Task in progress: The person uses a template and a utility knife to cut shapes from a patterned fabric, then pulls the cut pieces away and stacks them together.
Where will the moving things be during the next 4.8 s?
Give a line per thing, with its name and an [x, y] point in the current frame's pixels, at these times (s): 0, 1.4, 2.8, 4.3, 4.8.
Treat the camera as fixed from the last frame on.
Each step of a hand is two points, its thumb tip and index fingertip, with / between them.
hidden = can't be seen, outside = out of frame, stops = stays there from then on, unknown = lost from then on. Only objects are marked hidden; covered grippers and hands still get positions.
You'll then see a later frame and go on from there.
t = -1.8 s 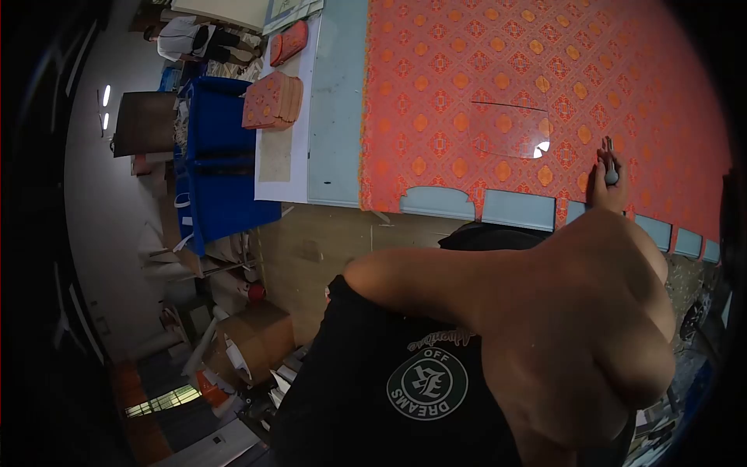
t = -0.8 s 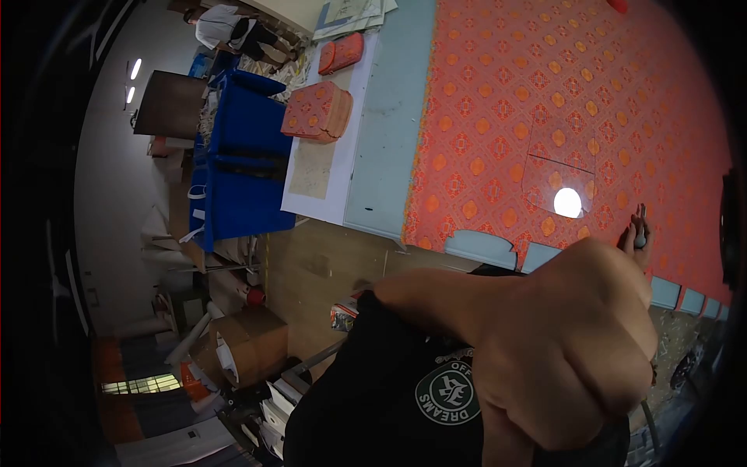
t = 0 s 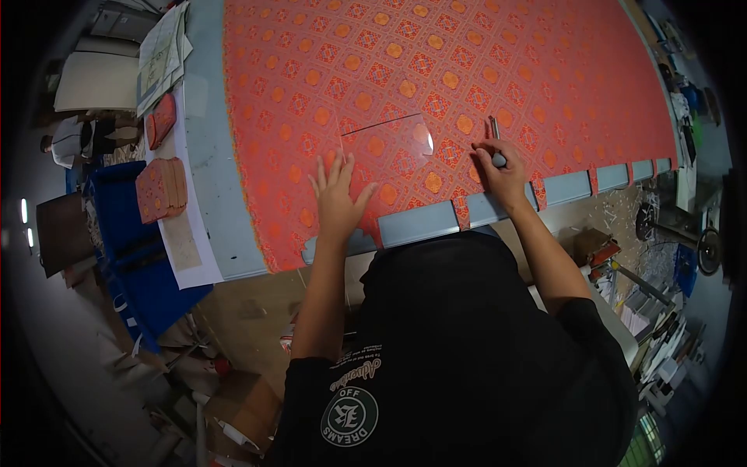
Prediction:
grey-handled utility knife: [496, 144] [441, 142] stops
left hand: [375, 186]/[349, 155] [387, 172]/[363, 144] [386, 173]/[366, 144] unknown
right hand: [478, 152]/[483, 141] [421, 164]/[430, 148] stops

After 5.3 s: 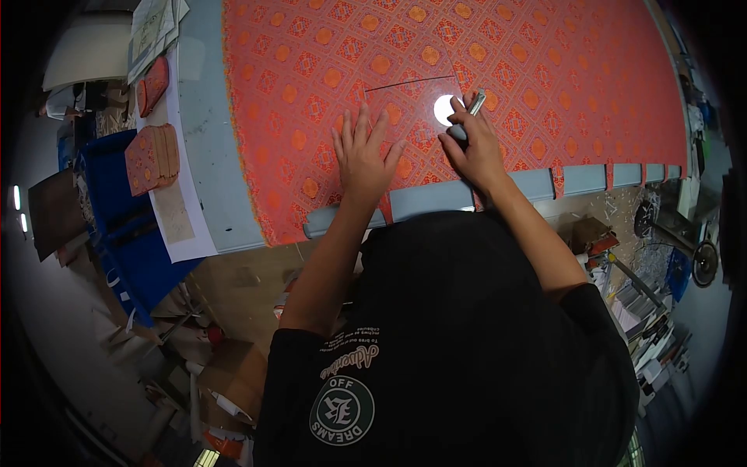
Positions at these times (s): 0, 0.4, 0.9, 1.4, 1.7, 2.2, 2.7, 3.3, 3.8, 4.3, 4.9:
grey-handled utility knife: [467, 117] [468, 118] [467, 117] [468, 118] [468, 116] [468, 117] [468, 117] [467, 117] [468, 117] [471, 117] [510, 141]
right hand: [444, 135]/[453, 118] [445, 135]/[453, 116] [445, 135]/[454, 117] [444, 135]/[454, 117] [444, 136]/[454, 118] [445, 136]/[454, 118] [445, 135]/[455, 118] [444, 135]/[454, 117] [445, 135]/[454, 117] [446, 136]/[456, 115] [498, 133]/[508, 132]

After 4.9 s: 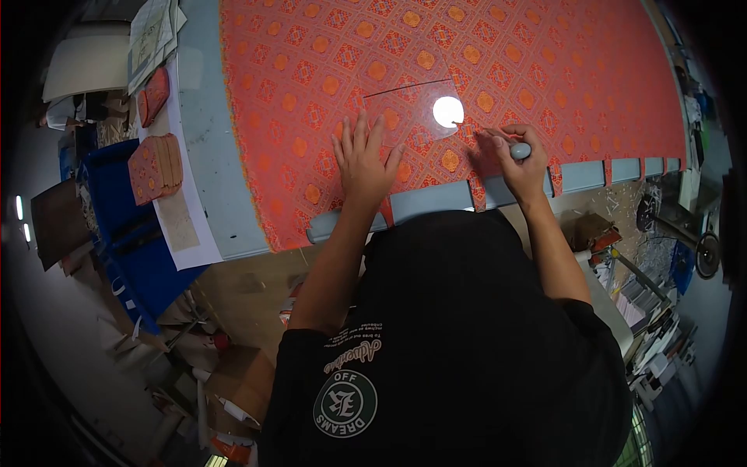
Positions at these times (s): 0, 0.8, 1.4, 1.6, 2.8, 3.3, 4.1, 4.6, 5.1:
grey-handled utility knife: [505, 141] [480, 136] [476, 137] [475, 137] [482, 123] [479, 124] [486, 133] [478, 134] [479, 128]
left hand: [401, 147]/[380, 118] [423, 103]/[414, 77] [433, 112]/[422, 57] stops
right hand: [493, 134]/[504, 133] [475, 142]/[482, 132] [472, 145]/[480, 134] [471, 144]/[479, 134] [483, 129]/[486, 120] [479, 129]/[483, 120] [478, 133]/[487, 129] [470, 131]/[481, 130] [469, 126]/[483, 126]

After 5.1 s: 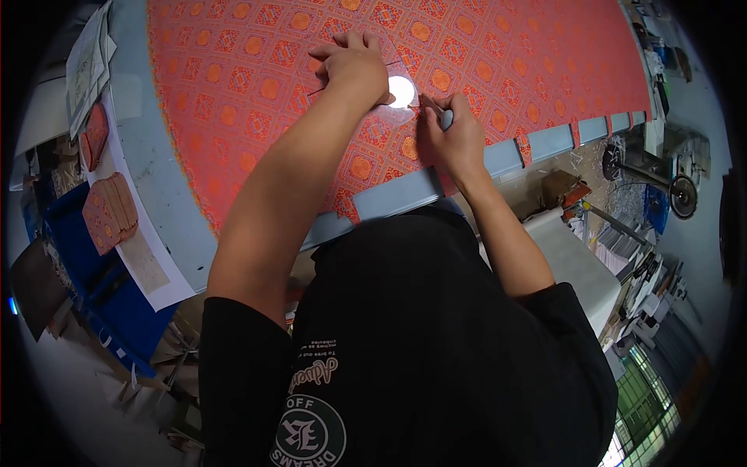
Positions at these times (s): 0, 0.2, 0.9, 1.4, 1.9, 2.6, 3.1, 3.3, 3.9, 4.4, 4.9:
grey-handled utility knife: [438, 110] [436, 97] [391, 16] [396, 9] [349, 5] [301, 22] [433, 94] [434, 106] [434, 104] [428, 111] [405, 129]
left hand: [382, 99]/[361, 38] [384, 97]/[360, 36] [387, 99]/[362, 34] [380, 102]/[350, 35] [381, 102]/[351, 37] [375, 96]/[348, 38] [374, 106]/[336, 61] [367, 121]/[340, 61] stops
right hand: [427, 109]/[442, 107] [426, 95]/[439, 91] [381, 19]/[393, 12] [393, 9]/[400, 3] [350, 14]/[350, 7] [304, 29]/[303, 22] [438, 100]/[428, 91] [441, 114]/[428, 105] [443, 107]/[431, 103] [438, 111]/[427, 106] [408, 135]/[404, 123]

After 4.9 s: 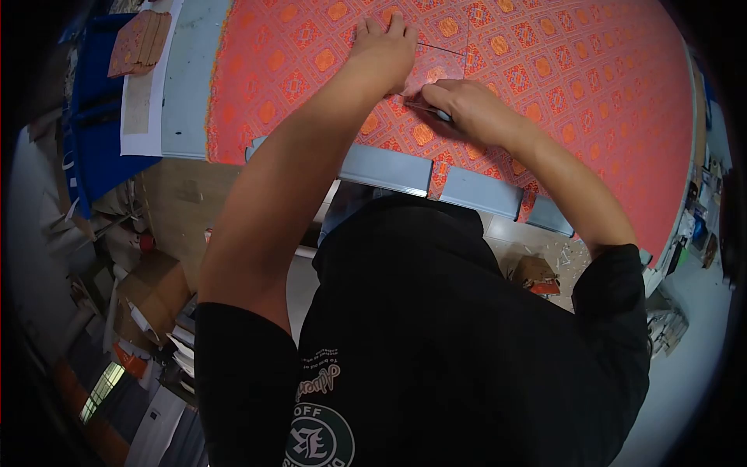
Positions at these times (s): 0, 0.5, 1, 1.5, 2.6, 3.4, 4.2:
grey-handled utility knife: [430, 110] [406, 104] [374, 97] [369, 90] [371, 75] [376, 64] [370, 62]
left hand: [397, 86]/[409, 24] [373, 75]/[408, 31] [379, 75]/[409, 31] [373, 65]/[402, 25] [365, 52]/[401, 26] unknown
right hand: [428, 117]/[432, 104] [408, 109]/[412, 99] [367, 102]/[375, 90] [363, 95]/[375, 83] [379, 78]/[373, 72] [377, 73]/[369, 64] [374, 57]/[366, 63]

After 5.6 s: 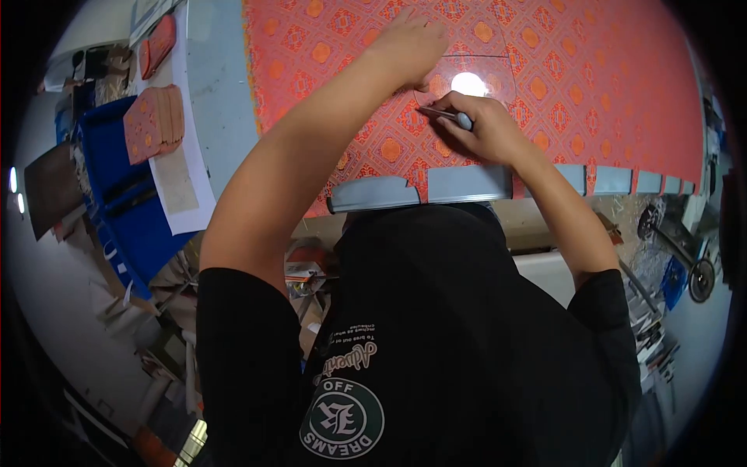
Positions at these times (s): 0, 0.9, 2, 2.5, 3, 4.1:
grey-handled utility knife: [447, 116] [434, 115] hidden [410, 18] [389, 40] [449, 144]
clear plastic template: [460, 55] [460, 55] hidden hidden hidden [322, 96]
right hand: [442, 127]/[437, 115] [430, 123]/[434, 111] [399, 79]/[416, 64] [399, 18]/[412, 12] [380, 50]/[393, 40] [434, 145]/[451, 126]

